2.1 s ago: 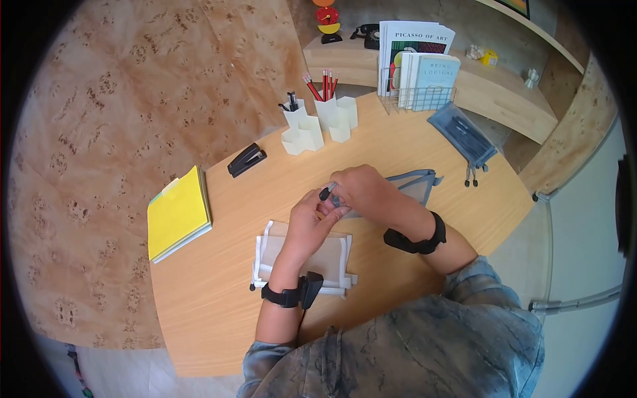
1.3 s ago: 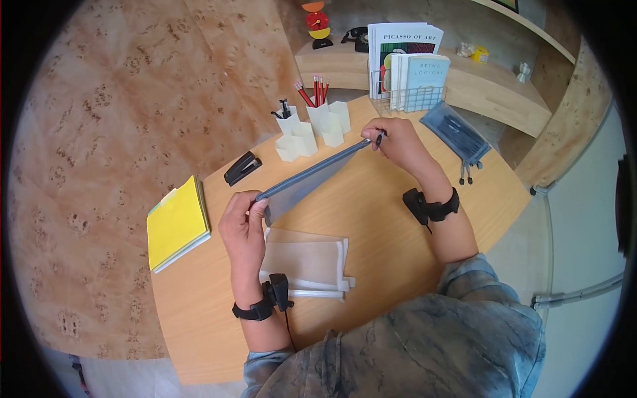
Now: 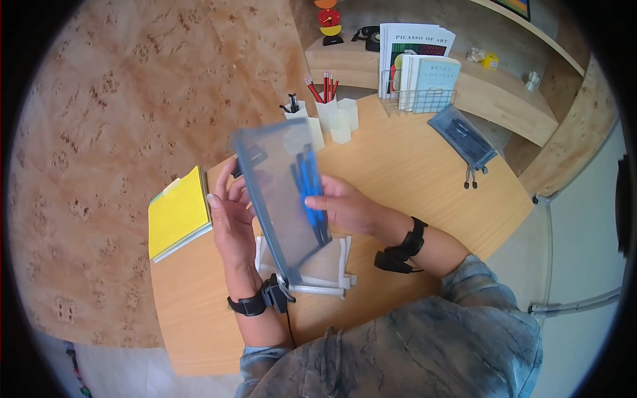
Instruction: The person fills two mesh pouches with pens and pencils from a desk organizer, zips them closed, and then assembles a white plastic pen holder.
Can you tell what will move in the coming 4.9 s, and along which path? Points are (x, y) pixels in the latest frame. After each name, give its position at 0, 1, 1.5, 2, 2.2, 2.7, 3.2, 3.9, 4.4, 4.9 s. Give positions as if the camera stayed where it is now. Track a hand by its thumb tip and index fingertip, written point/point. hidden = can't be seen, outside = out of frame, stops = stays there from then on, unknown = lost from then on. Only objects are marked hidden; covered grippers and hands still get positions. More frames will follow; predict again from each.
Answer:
gray mesh pouch with blue pens: (286, 197) (319, 154) (301, 144) (392, 146) (449, 142) (452, 139) (447, 139) (448, 141) (447, 139) (417, 145)
left hand: (226, 191)/(242, 166) (285, 203)/(286, 195) (282, 194)/(283, 191) (306, 201)/(308, 193) (310, 202)/(312, 196) (309, 205)/(311, 197) (304, 204)/(306, 196) unknown
right hand: (309, 200)/(299, 188) (361, 134)/(343, 125) (332, 162)/(319, 147) (408, 158)/(398, 142) (459, 153)/(453, 141) (470, 141)/(468, 125) (451, 155)/(447, 150) (453, 156)/(463, 133) (452, 156)/(457, 141) (424, 158)/(423, 149)

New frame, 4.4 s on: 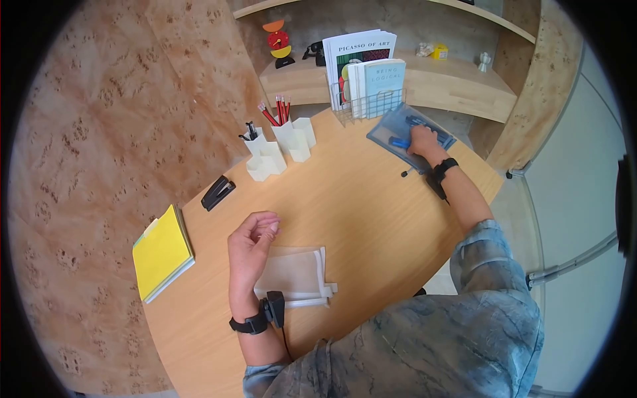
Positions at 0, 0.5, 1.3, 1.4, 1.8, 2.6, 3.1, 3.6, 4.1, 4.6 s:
gray mesh pouch with blue pens: (403, 136) (371, 149) (272, 192) (269, 194) (281, 199) (294, 187) (353, 117) (351, 111) (397, 144) (403, 140)
gray mesh pouch with black pens: (438, 129) (438, 129) (418, 133) (416, 130) (414, 130) (410, 136) (429, 131) stops
left hand: (273, 225)/(274, 217) (288, 228)/(289, 220) (287, 225)/(286, 225) (286, 228)/(284, 229) (297, 231)/(295, 231) (310, 221)/(310, 220) (357, 161)/(353, 163) (364, 181)/(364, 176) (404, 182)/(405, 194) (401, 189)/(400, 194)
right hand: (411, 152)/(413, 137) (381, 160)/(379, 151) (406, 122)/(414, 111) (424, 128)/(434, 111) (426, 138)/(431, 124) (397, 142)/(405, 122) (370, 182)/(352, 164) (381, 152)/(376, 148) (410, 157)/(412, 152) (413, 152)/(420, 133)

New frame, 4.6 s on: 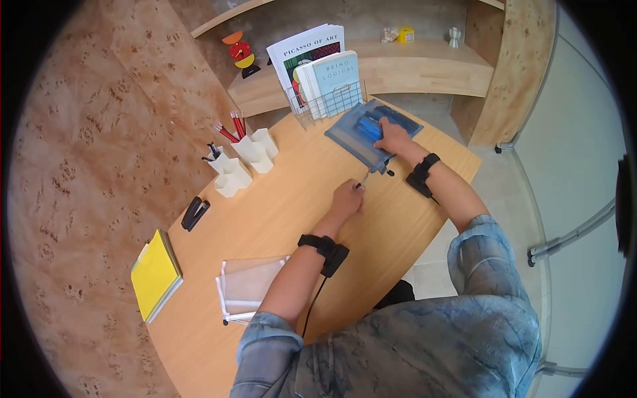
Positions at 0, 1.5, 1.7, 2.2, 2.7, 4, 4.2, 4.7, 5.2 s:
white mesh zipper pouch: (252, 286) (252, 286) (252, 286) (241, 292) (238, 263) (220, 255) (218, 255) (213, 267) (191, 267)
left hand: (362, 188)/(363, 192) (224, 253)/(226, 249) (220, 261)/(222, 259) (223, 262)/(226, 259) (199, 278)/(206, 269) (225, 262)/(223, 251) (215, 263)/(217, 251) (213, 261)/(214, 263) (210, 265)/(205, 261)
right hand: (375, 146)/(381, 124) (249, 242)/(253, 232) (248, 248)/(250, 239) (265, 269)/(265, 258) (257, 244)/(258, 241) (250, 230)/(250, 227) (249, 227)/(249, 225) (235, 256)/(230, 240) (235, 251)/(229, 246)

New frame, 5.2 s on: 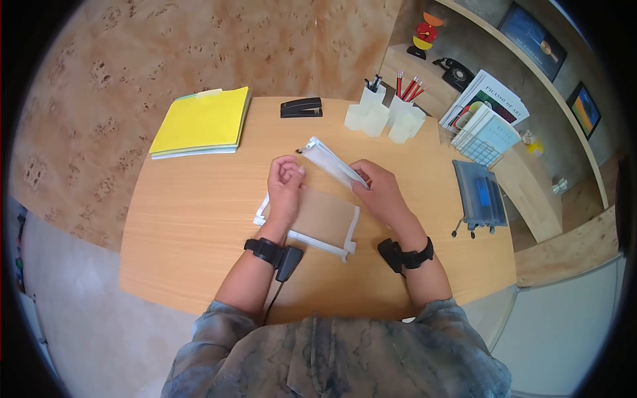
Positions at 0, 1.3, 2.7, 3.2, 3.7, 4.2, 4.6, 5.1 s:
white mesh zipper pouch: (333, 165) (335, 213) (340, 210) (340, 203) (338, 206) (336, 195) (348, 202) (342, 199)
red pencil: hidden hidden hidden (415, 95) (454, 65) (355, 174) (331, 170) hidden
left hand: (302, 169)/(298, 161) (310, 173)/(309, 164) (339, 188)/(335, 195) (338, 188)/(335, 193) (337, 190)/(334, 194) (336, 189)/(332, 190) (342, 194)/(339, 192) (339, 193)/(337, 191)
right hand: (354, 184)/(352, 175) (344, 202)/(337, 194) (388, 129)/(385, 133) (419, 91)/(418, 95) (472, 59)/(472, 63) (349, 155)/(355, 160) (334, 172)/(341, 180) (335, 176)/(338, 179)

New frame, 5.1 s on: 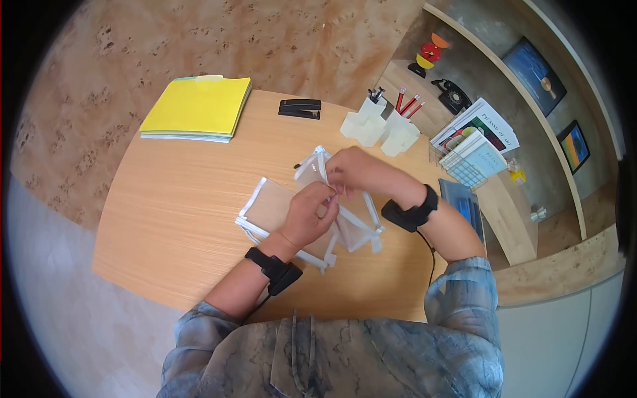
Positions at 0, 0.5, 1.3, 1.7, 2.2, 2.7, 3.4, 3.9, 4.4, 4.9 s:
red pencil: hidden (412, 112) (367, 178) (360, 195) hidden hidden hidden hidden hidden hidden
red pencil: hidden hidden hidden hidden hidden (408, 106) (443, 70) (367, 191) hidden hidden
right hand: (332, 180)/(334, 184) (414, 111)/(419, 116) (359, 163)/(342, 157) (344, 185)/(346, 191) (334, 184)/(333, 184) (411, 106)/(418, 115) (467, 64)/(462, 64) (350, 177)/(353, 180) (332, 183)/(330, 183) (414, 106)/(414, 110)

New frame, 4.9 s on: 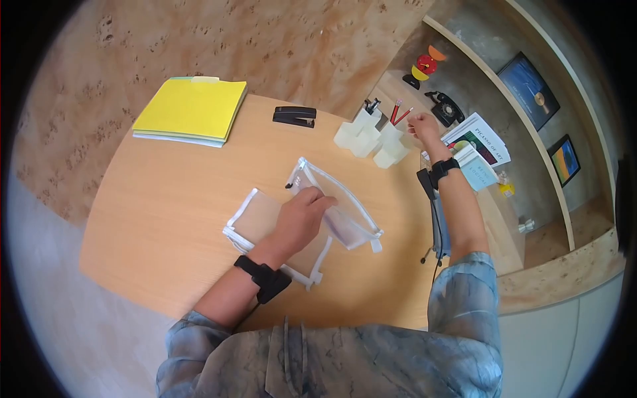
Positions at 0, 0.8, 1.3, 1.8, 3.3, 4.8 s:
red pencil: (402, 118) (436, 97) (367, 198) (342, 206) hidden hidden
red pencil: (394, 114) (394, 114) (394, 114) (394, 114) (394, 114) (345, 190)
right hand: (408, 119)/(408, 123) (443, 88)/(444, 91) (357, 186)/(363, 194) (336, 198)/(327, 200) (374, 154)/(378, 156) (343, 187)/(351, 191)

